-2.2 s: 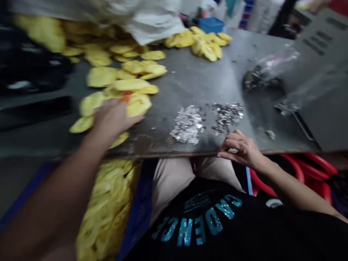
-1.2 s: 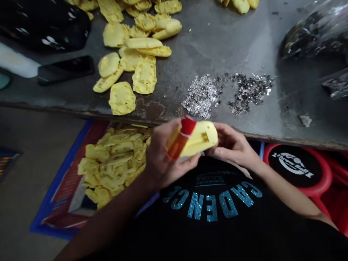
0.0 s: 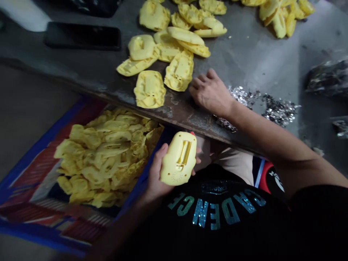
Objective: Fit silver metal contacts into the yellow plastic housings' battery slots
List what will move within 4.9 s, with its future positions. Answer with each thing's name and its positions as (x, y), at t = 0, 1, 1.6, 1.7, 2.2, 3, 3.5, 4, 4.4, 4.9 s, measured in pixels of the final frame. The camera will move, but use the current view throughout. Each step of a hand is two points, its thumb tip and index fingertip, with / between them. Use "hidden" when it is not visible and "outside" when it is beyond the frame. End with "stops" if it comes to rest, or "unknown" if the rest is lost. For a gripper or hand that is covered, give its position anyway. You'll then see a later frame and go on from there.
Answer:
yellow plastic housing: (179, 159) (215, 159) (223, 160) (224, 161) (227, 161) (234, 162) (244, 176) (254, 189) (257, 190) (261, 192)
small silver metal contact: hidden hidden hidden hidden (257, 126) (262, 147) (261, 160) (265, 168) (269, 171) (268, 173)
left hand: (167, 142)/(190, 142) (207, 140)/(224, 146) (218, 139)/(234, 148) (219, 139)/(234, 148) (224, 139)/(237, 148) (234, 142)/(245, 146) (244, 158)/(256, 154) (260, 166)/(264, 173) (262, 169)/(265, 177) (271, 172)/(270, 173)
right hand: (188, 85)/(192, 96) (252, 115)/(246, 115) (271, 131)/(265, 130) (269, 134)/(264, 133) (261, 131)/(254, 129) (263, 149)/(263, 150) (263, 163)/(265, 164) (270, 176)/(266, 171) (274, 186)/(266, 172) (267, 181)/(268, 179)

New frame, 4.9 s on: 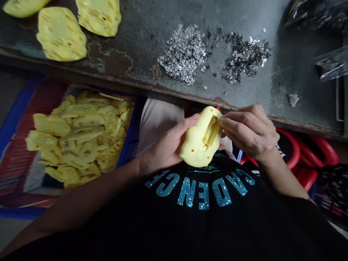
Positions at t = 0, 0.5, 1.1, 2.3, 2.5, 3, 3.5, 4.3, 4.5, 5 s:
yellow plastic housing: (202, 137) (200, 136) (203, 133) (162, 108) (162, 85) (193, 113) (199, 123) (205, 128) (206, 127) (207, 126)
small silver metal contact: hidden hidden hidden (224, 87) (224, 92) (209, 98) (212, 113) (210, 119) (210, 119) hidden
left hand: (210, 112)/(221, 120) (204, 109)/(218, 118) (205, 119)/(210, 102) (188, 138)/(192, 101) (161, 99)/(170, 81) (184, 106)/(205, 108) (191, 115)/(216, 117) (200, 116)/(219, 122) (200, 115)/(220, 121) (202, 126)/(207, 112)
right hand: (220, 130)/(212, 123) (221, 130)/(212, 124) (217, 126)/(216, 107) (210, 112)/(210, 108) (227, 96)/(227, 96) (213, 107)/(211, 107) (214, 119)/(213, 119) (215, 124)/(215, 129) (221, 122)/(210, 125) (213, 126)/(212, 101)

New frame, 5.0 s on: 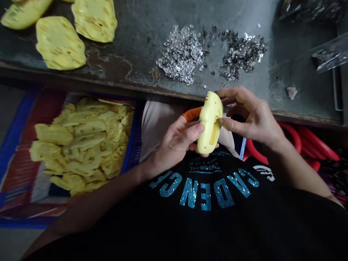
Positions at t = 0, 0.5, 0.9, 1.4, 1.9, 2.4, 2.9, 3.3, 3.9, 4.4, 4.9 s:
yellow plastic housing: (210, 123) (204, 118) (177, 103) (190, 113) (200, 124) (201, 125) (205, 124) (208, 121) (210, 118) (209, 112) (199, 116)
small silver metal contact: (205, 86) (205, 86) (205, 86) (203, 94) (205, 113) (205, 117) hidden hidden hidden hidden hidden
left hand: (205, 124)/(209, 110) (197, 124)/(203, 120) (159, 99)/(177, 98) (172, 103)/(193, 101) (189, 115)/(203, 108) (190, 116)/(206, 111) (206, 130)/(203, 102) (200, 127)/(205, 117) (204, 121)/(213, 120) (208, 136)/(197, 103) (190, 134)/(185, 105)
right hand: (216, 123)/(213, 99) (210, 120)/(211, 94) (211, 91)/(208, 87) (204, 91)/(208, 94) (198, 122)/(212, 113) (207, 110)/(213, 109) (207, 123)/(202, 100) (207, 123)/(207, 96) (210, 117)/(211, 93) (212, 120)/(214, 87) (203, 131)/(205, 99)

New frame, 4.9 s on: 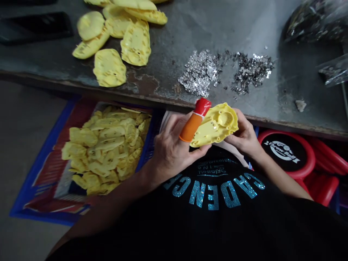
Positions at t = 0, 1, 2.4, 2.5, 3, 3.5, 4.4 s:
yellow plastic housing: (136, 43) (125, 48) (201, 122) (202, 122) (202, 124) (204, 127) (220, 130)
small silver metal contact: hidden hidden hidden hidden hidden (264, 102) (247, 110)
left hand: (205, 140)/(204, 116) (122, 131)/(106, 112) (193, 104)/(211, 113) (197, 105)/(213, 114) (196, 105)/(210, 114) (200, 109)/(213, 116) (218, 110)/(230, 115)
right hand: (218, 139)/(220, 111) (140, 39)/(140, 49) (246, 101)/(242, 101) (247, 104)/(243, 102) (258, 97)/(254, 98) (267, 104)/(264, 103) (249, 115)/(248, 113)

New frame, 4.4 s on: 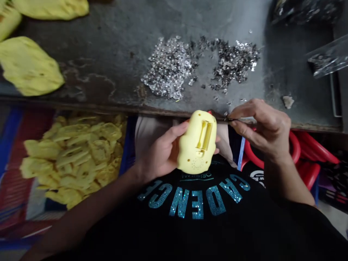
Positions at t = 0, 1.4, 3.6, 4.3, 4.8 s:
yellow plastic housing: (197, 142) (195, 149) (168, 114) (191, 140) (194, 144)
small silver metal contact: (226, 117) (206, 127) hidden hidden hidden
small silver metal contact: hidden hidden (229, 103) (205, 132) (202, 132)
left hand: (190, 121)/(210, 120) (192, 125)/(215, 124) (169, 139)/(173, 103) (176, 128)/(206, 130) (186, 132)/(214, 126)
right hand: (229, 123)/(227, 122) (215, 134)/(200, 130) (231, 106)/(230, 103) (203, 140)/(206, 133) (205, 143)/(206, 139)

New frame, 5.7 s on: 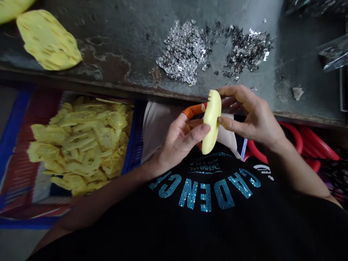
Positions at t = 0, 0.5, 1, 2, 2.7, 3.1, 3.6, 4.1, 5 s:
yellow plastic housing: (212, 122) (208, 120) (154, 108) (200, 119) (203, 126) (206, 126) (206, 127) (203, 123) (135, 118)
small silver metal contact: hidden hidden (195, 85) (207, 103) (212, 115) (210, 115) (209, 116) (207, 115) hidden
left hand: (209, 122)/(209, 107) (204, 132)/(207, 122) (141, 105)/(157, 95) (190, 116)/(201, 105) (193, 113)/(217, 114) (193, 115)/(212, 111) (197, 116)/(211, 112) (193, 112)/(213, 112) (117, 126)/(149, 113)
right hand: (215, 121)/(212, 99) (210, 124)/(215, 94) (197, 83)/(195, 83) (211, 103)/(212, 108) (209, 120)/(212, 108) (208, 119)/(216, 108) (199, 119)/(205, 108) (210, 106)/(217, 97) (137, 104)/(100, 83)

